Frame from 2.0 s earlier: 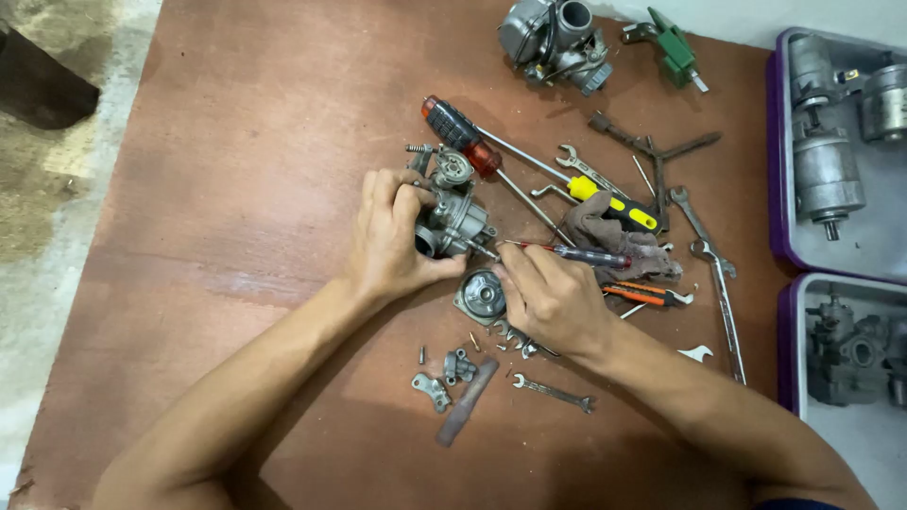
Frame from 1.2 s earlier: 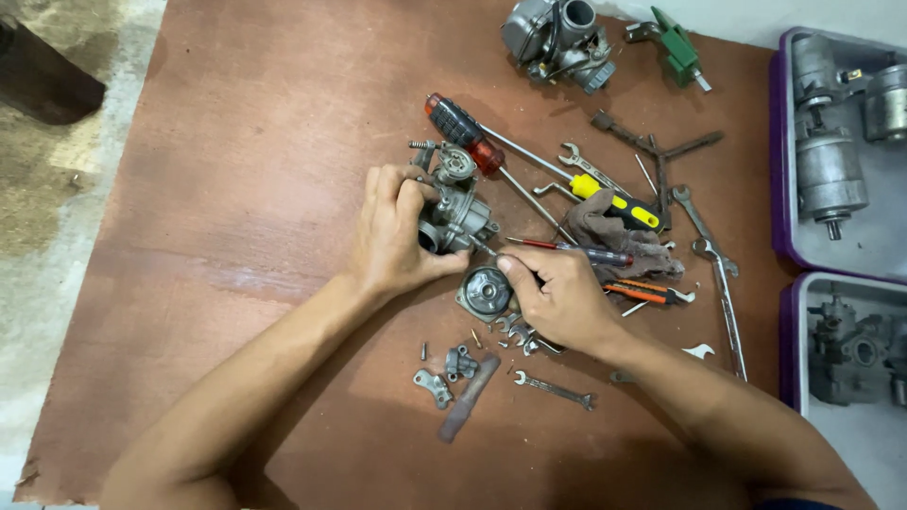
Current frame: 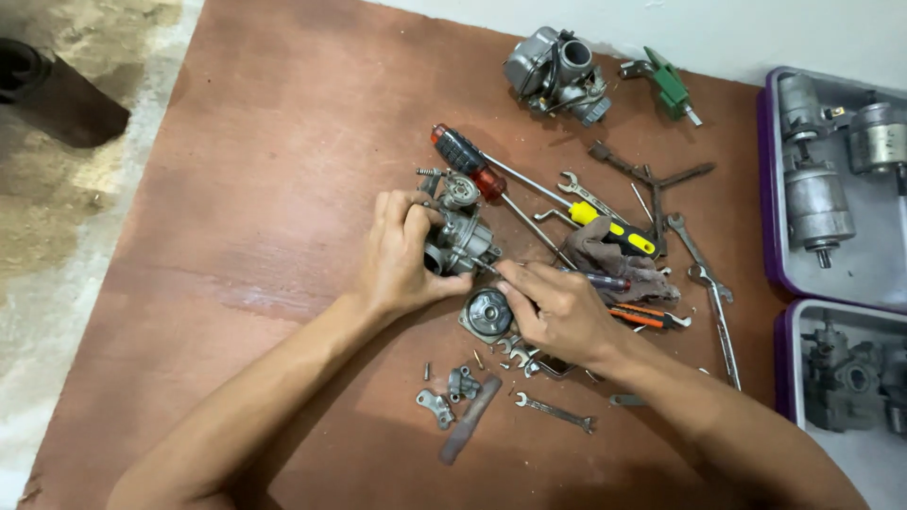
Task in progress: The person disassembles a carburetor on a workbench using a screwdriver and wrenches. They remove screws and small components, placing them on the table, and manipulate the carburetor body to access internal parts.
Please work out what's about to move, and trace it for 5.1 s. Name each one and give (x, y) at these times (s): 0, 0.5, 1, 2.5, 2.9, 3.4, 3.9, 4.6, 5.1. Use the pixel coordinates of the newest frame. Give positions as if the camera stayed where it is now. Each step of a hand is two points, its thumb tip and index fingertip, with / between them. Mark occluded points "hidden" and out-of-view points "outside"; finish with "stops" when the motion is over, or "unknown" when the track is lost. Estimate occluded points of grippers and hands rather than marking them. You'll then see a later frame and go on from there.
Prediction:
grey metal carburetor body: (456, 237) (455, 239) (457, 229) (419, 208) (423, 211) (436, 231) (419, 219) stops
screwdriver with dark brown handle: (503, 275) (516, 282) (504, 251) (468, 140) (470, 143) (505, 177) (532, 186) (511, 344) (500, 324)
left hand: (465, 268)/(436, 224) (470, 266)/(435, 221) (477, 258)/(432, 210) (389, 196)/(407, 172) (400, 203)/(412, 178) (422, 239)/(422, 209) (402, 220)/(409, 185) (397, 217)/(406, 193) (399, 215)/(406, 200)
right hand: (504, 283)/(492, 266) (504, 285)/(493, 266) (476, 272)/(484, 217) (435, 149)/(450, 169) (439, 152)/(445, 163) (496, 175)/(479, 191) (519, 191)/(510, 182) (531, 344)/(530, 342) (505, 327)/(515, 311)

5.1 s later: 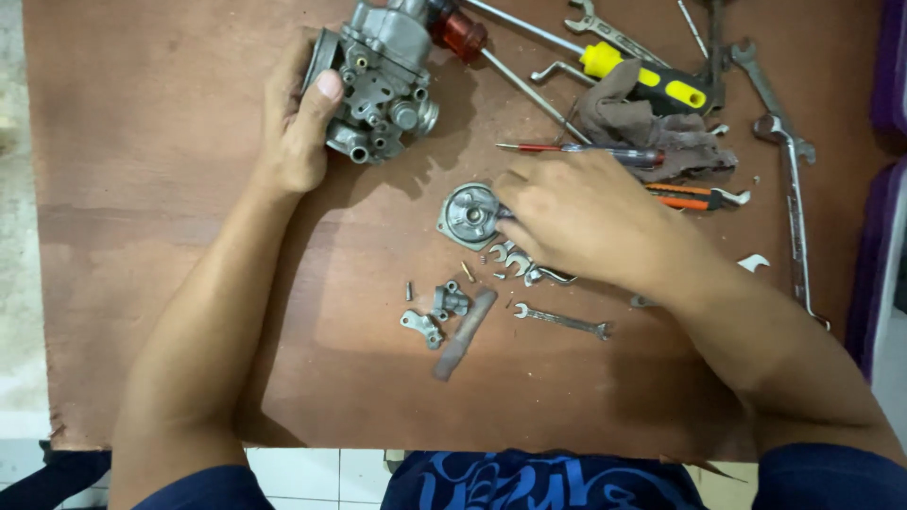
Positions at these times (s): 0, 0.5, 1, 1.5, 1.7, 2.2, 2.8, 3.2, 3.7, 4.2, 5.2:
grey metal carburetor body: (377, 88) (380, 87) (377, 91) (382, 97) (385, 104) (386, 103) (386, 96) (393, 102) (421, 143) (431, 163) (429, 161)
screwdriver with dark brown handle: (505, 214) (548, 227) (548, 227) (548, 227) (548, 227) (548, 227) (548, 227) (534, 201) (593, 106) (574, 175) (558, 194)
small steel screw: (408, 290) (413, 239) (418, 176) (425, 94) (414, 34) (396, 55) hidden hidden hidden hidden hidden
left hand: (333, 80)/(352, 55) (336, 81)/(354, 51) (338, 89)/(349, 50) (349, 96)/(361, 53) (355, 101)/(363, 55) (359, 102)/(368, 59) (357, 100)/(368, 55) (366, 109)/(373, 57) (406, 187)/(408, 101) (415, 212)/(431, 114) (418, 211)/(430, 116)
right hand: (507, 220)/(520, 198) (432, 315)/(436, 298) (419, 296)/(424, 296) (438, 95)/(422, 76) (423, 33)/(424, 12) (400, 58)/(396, 41) (457, 56)/(427, 26) (533, 219)/(532, 200) (586, 129)/(569, 88) (579, 187)/(554, 153) (575, 199)/(560, 183)

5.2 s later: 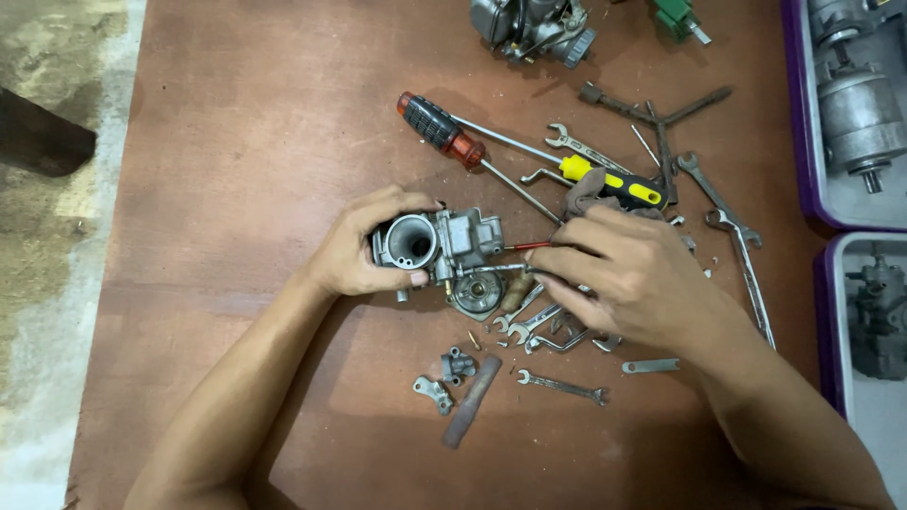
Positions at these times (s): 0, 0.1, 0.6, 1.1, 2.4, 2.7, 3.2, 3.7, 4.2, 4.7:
screwdriver with dark brown handle: (536, 266) (535, 261) (565, 242) (564, 244) (563, 249) (564, 251) (563, 253) (564, 250) (556, 264) (553, 267)
right hand: (548, 270)/(535, 257) (546, 267)/(534, 256) (562, 247)/(565, 239) (567, 262)/(556, 219) (566, 269)/(566, 233) (574, 270)/(570, 238) (567, 261)/(577, 254) (582, 273)/(575, 223) (591, 267)/(573, 265) (579, 283)/(562, 243)

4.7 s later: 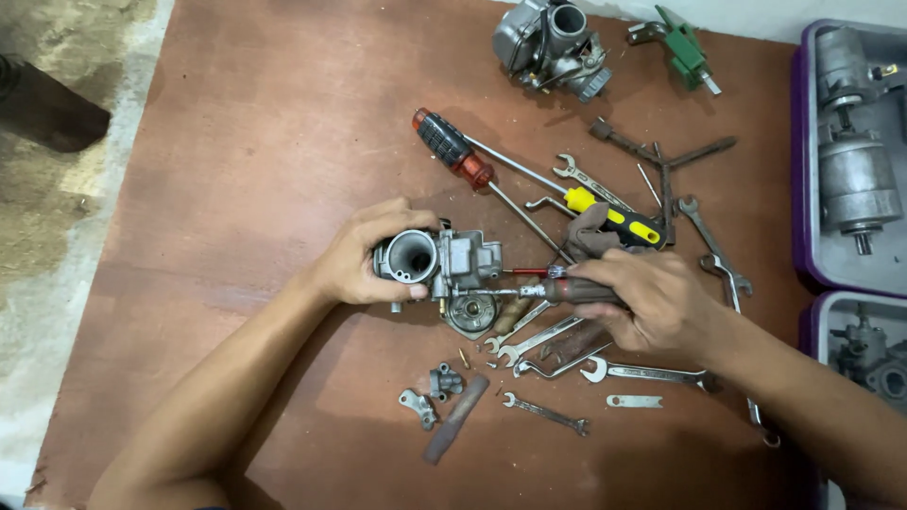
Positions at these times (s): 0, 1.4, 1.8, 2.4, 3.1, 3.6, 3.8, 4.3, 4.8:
grey metal carburetor body: (437, 261) (438, 259) (436, 259) (438, 259) (434, 256) (421, 260) (412, 271) (414, 263) (424, 258)
screwdriver with dark brown handle: (558, 289) (557, 282) (554, 281) (557, 281) (553, 298) (551, 268) (545, 275) (535, 262) (538, 255)
left hand: (428, 298)/(438, 225) (432, 296)/(440, 223) (430, 296)/(440, 222) (430, 295)/(442, 222) (424, 293)/(439, 189) (414, 218)/(432, 221) (417, 223)/(418, 249) (407, 208)/(428, 216) (403, 191)/(403, 232)
right hand: (582, 307)/(568, 266) (578, 287)/(561, 280) (577, 288)/(555, 269) (570, 285)/(553, 278) (557, 310)/(555, 287) (546, 278)/(544, 257) (544, 286)/(539, 272) (528, 270)/(528, 252) (532, 260)/(531, 243)

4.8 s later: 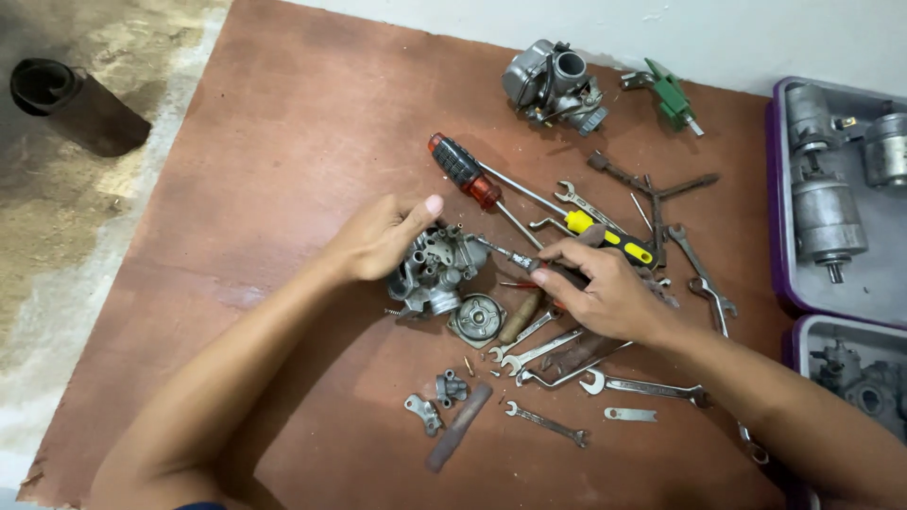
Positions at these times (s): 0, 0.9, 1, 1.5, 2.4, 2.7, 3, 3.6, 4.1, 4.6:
grey metal carburetor body: (437, 271) (426, 277) (427, 284) (444, 293) (447, 292) (451, 297) (452, 300) stops
screwdriver with dark brown handle: (544, 269) (518, 271) (520, 285) (523, 306) (557, 312) (549, 303) (536, 302) (550, 302) (539, 305) (548, 309)
left hand: (422, 207)/(417, 246) (429, 254)/(455, 233) (430, 268)/(458, 231) (422, 354)/(463, 255) (450, 328)/(446, 272) (450, 330)/(449, 273) (449, 332)/(450, 276) (450, 334)/(449, 278) (452, 332)/(448, 278) (452, 336)/(454, 281)
right hand: (539, 273)/(538, 258) (522, 276)/(510, 277) (509, 293)/(497, 289) (514, 306)/(497, 300) (551, 324)/(547, 298) (540, 313)/(535, 287) (547, 313)/(537, 294) (536, 319)/(539, 297) (541, 312)/(535, 303) (543, 337)/(546, 284)

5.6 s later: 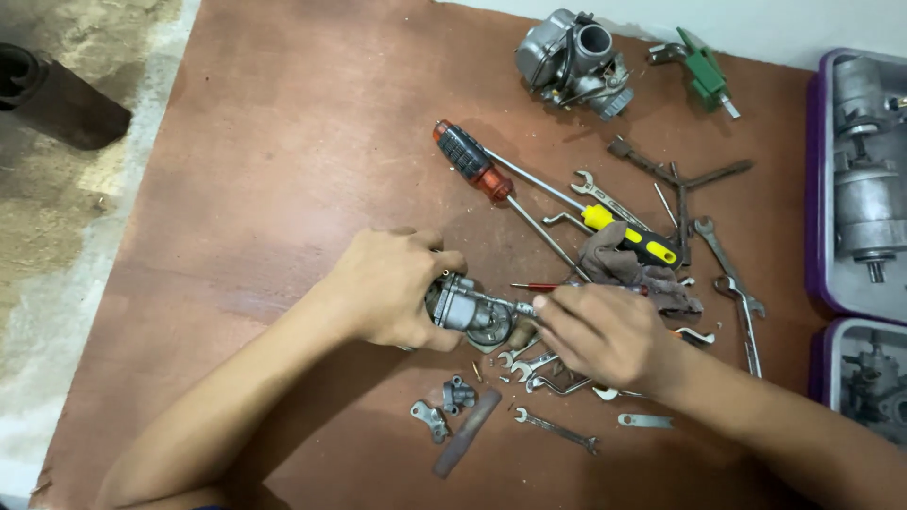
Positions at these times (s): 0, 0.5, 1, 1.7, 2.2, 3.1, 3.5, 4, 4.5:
right hand: (543, 321)/(539, 303) (538, 314)/(530, 321) (548, 317)/(543, 305) (545, 315)/(536, 301) (544, 295)/(534, 302) (543, 304)/(537, 301) (549, 304)/(535, 284) (537, 331)/(539, 291) (540, 316)/(538, 289)

